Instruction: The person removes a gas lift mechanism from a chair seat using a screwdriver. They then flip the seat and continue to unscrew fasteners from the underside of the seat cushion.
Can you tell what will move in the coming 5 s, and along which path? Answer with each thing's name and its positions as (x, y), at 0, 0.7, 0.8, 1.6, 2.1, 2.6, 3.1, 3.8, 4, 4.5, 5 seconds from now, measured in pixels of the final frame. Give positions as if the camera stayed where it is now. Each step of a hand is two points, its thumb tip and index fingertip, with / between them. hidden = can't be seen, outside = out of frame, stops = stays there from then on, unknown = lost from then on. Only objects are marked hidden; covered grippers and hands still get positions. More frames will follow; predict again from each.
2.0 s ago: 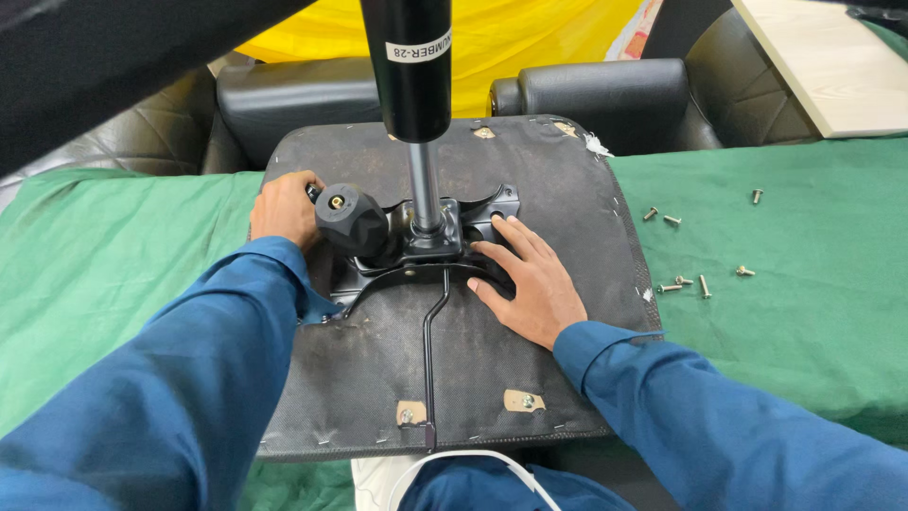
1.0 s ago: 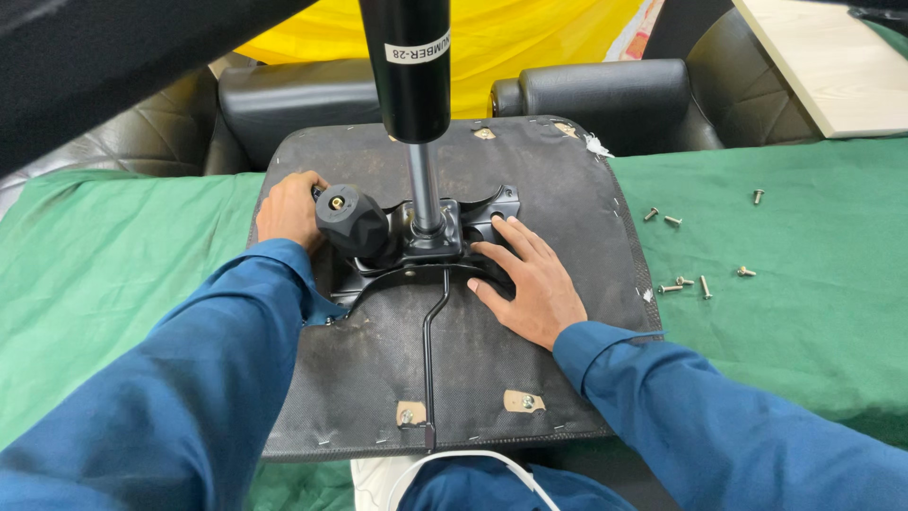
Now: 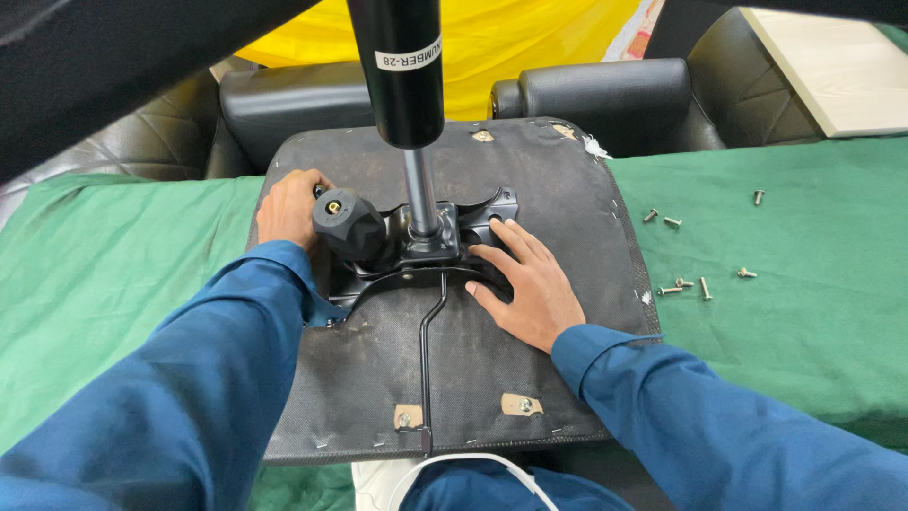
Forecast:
black-handled screwdriver: (318, 190) (325, 188) (325, 187) (323, 188) (327, 186) hidden hidden (245, 232) (244, 237) (247, 231) (275, 215)
left hand: (339, 195)/(329, 192) (347, 202)/(344, 193) (344, 198)/(337, 191) (342, 200)/(342, 188) (340, 201)/(345, 184) (346, 199)/(348, 188) (342, 201)/(349, 191) (343, 203)/(345, 195) (341, 197)/(337, 195) (340, 199)/(340, 190) (343, 205)/(346, 190)

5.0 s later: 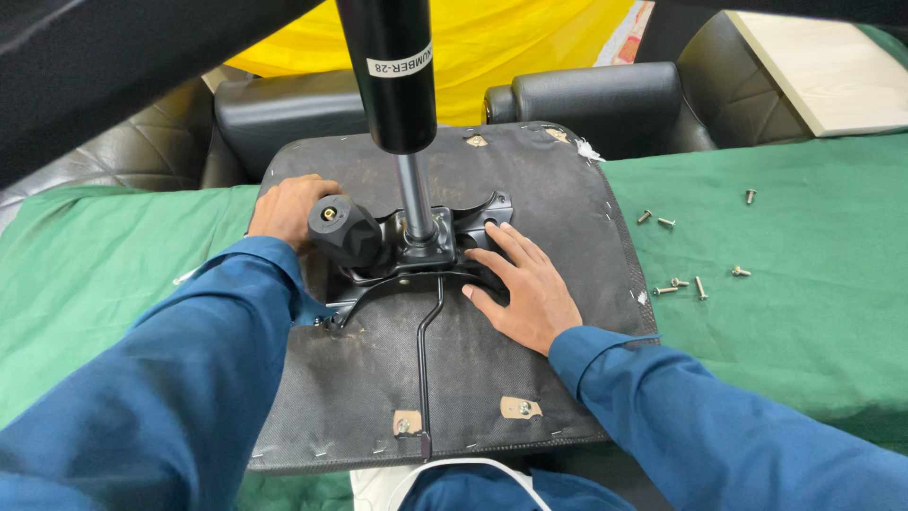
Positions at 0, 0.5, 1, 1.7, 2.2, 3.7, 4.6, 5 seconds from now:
black-handled screwdriver: (270, 223) (297, 208) (323, 193) (325, 192) (322, 191) (327, 191) (304, 178) (259, 188)
left hand: (337, 211)/(341, 196) (331, 207)/(329, 197) (336, 207)/(329, 197) (343, 213)/(345, 200) (339, 208)/(339, 192) (342, 204)/(338, 198) (335, 180)/(319, 176) (301, 191)/(286, 186)

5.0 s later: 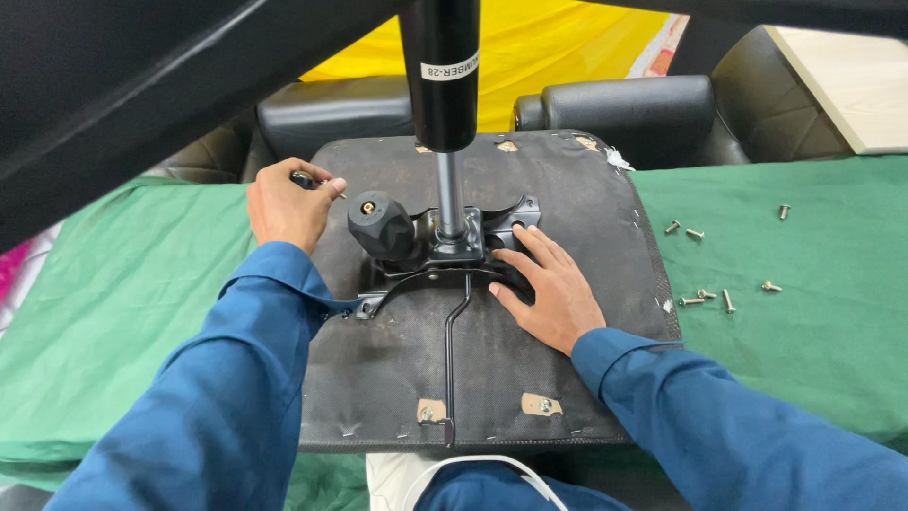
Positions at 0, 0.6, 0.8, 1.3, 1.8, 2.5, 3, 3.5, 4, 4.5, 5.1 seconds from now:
gas lift mechanism with mounting plate and chair base: (451, 220) (451, 220) (451, 220) (451, 220) (462, 240) (438, 231) (373, 204) (100, 185) (76, 216) (103, 247) (90, 254)
black-handled screwdriver: (302, 180) (352, 201) (435, 194) (481, 220) (408, 153) (380, 96) (268, 59) outside hidden hidden (61, 210)
silver screw: (340, 194) (417, 245) (503, 245) (658, 244) (681, 277) stops
left hand: (340, 184)/(326, 179) (418, 227)/(394, 220) (502, 222)/(485, 223) (543, 210)/(528, 230) (456, 124)/(400, 123) (463, 107)/(394, 61) (358, 57)/(293, 33) outside outside outside (79, 191)/(16, 211)
right hand: (496, 289)/(500, 255) (485, 270)/(484, 240) (501, 266)/(495, 237) (665, 254)/(669, 244) (685, 282)/(689, 273) (520, 293)/(536, 259) (479, 274)/(491, 241) (372, 289)/(382, 257) (360, 297)/(373, 267) (368, 293)/(385, 263) (463, 281)/(476, 253)

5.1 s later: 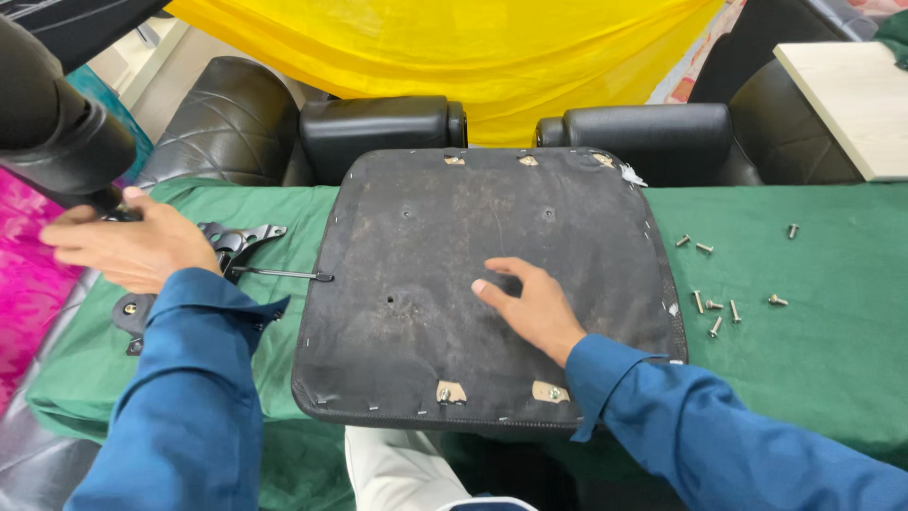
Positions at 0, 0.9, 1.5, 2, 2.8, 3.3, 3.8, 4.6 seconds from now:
black-handled screwdriver: (122, 216) (223, 334) (276, 396) (275, 404) (283, 400) (295, 411) (296, 410) hidden
left hand: (138, 199)/(85, 215) (326, 286)/(298, 306) (290, 269)/(285, 281) (293, 271)/(288, 283) (287, 272)/(289, 279) (280, 269)/(283, 280) (277, 265)/(282, 283) (350, 266)/(316, 255)
right hand: (480, 290)/(492, 264) (635, 292)/(648, 294) (637, 292)/(656, 288) (652, 274)/(663, 284) (648, 279)/(634, 286) (650, 279)/(638, 286) (647, 280)/(635, 289) (641, 279)/(660, 290)

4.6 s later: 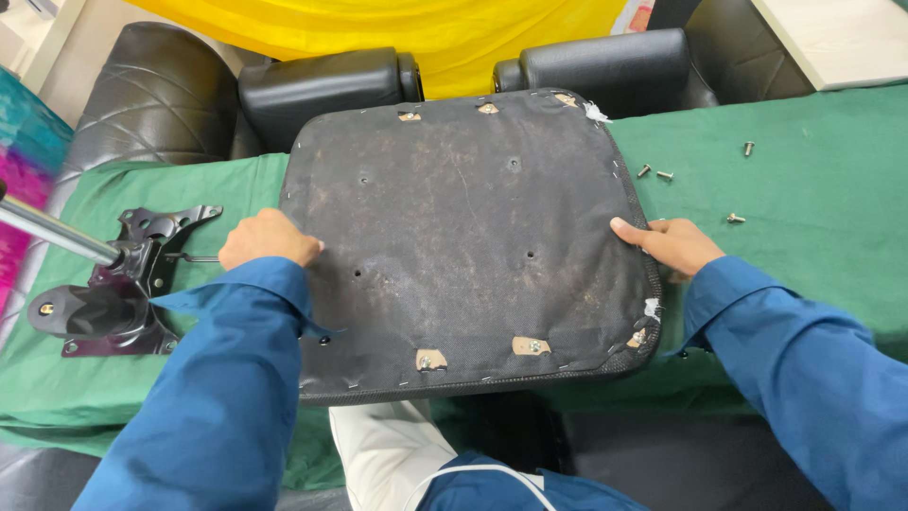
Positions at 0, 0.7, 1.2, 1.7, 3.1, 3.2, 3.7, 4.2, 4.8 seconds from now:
black-handled screwdriver: hidden hidden (437, 225) (564, 208) (709, 267) (710, 267) (682, 268) (658, 249) (661, 251)
left hand: (317, 244)/(280, 237) (433, 248)/(387, 218) (488, 140)/(470, 154) (542, 130)/(526, 146) (432, 300)/(391, 246) (428, 302)/(389, 246) (421, 308)/(389, 255) stops
right hand: (618, 228)/(638, 238) (683, 239)/(689, 219) (559, 206)/(562, 181) (555, 210)/(556, 189) (684, 254)/(744, 215) (686, 254)/(749, 214) (659, 255)/(717, 221) (633, 243)/(678, 201) (638, 240)/(686, 206)

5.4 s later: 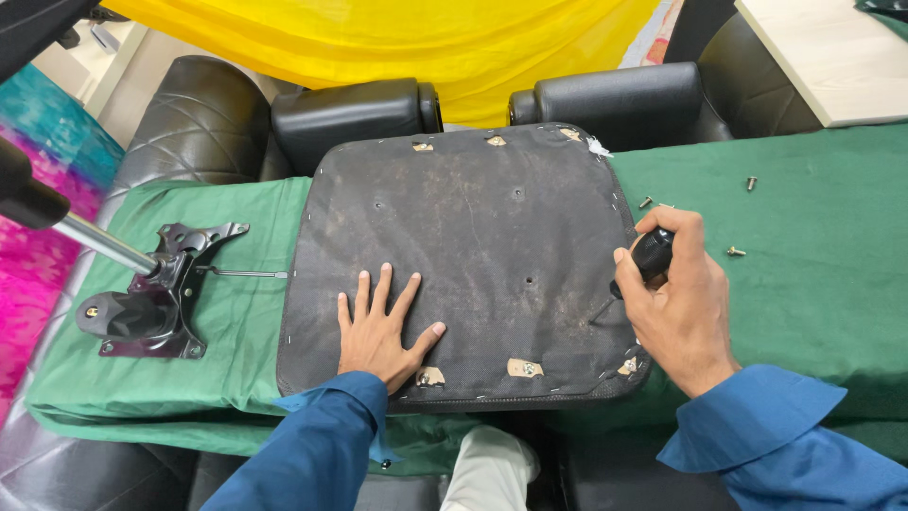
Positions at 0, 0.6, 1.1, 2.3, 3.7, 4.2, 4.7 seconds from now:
black-handled screwdriver: (640, 267) (652, 252) (652, 247) (644, 228) (632, 247) (698, 303) (687, 322)
left hand: (441, 329)/(415, 275) (337, 294)/(274, 272) (344, 288)/(267, 283) (332, 286)/(265, 285) stops
right hand: (619, 256)/(653, 227) (634, 233)/(675, 205) (632, 239)/(674, 218) (620, 221)/(663, 194) (609, 241)/(653, 207) (680, 290)/(731, 257) (673, 305)/(726, 277)

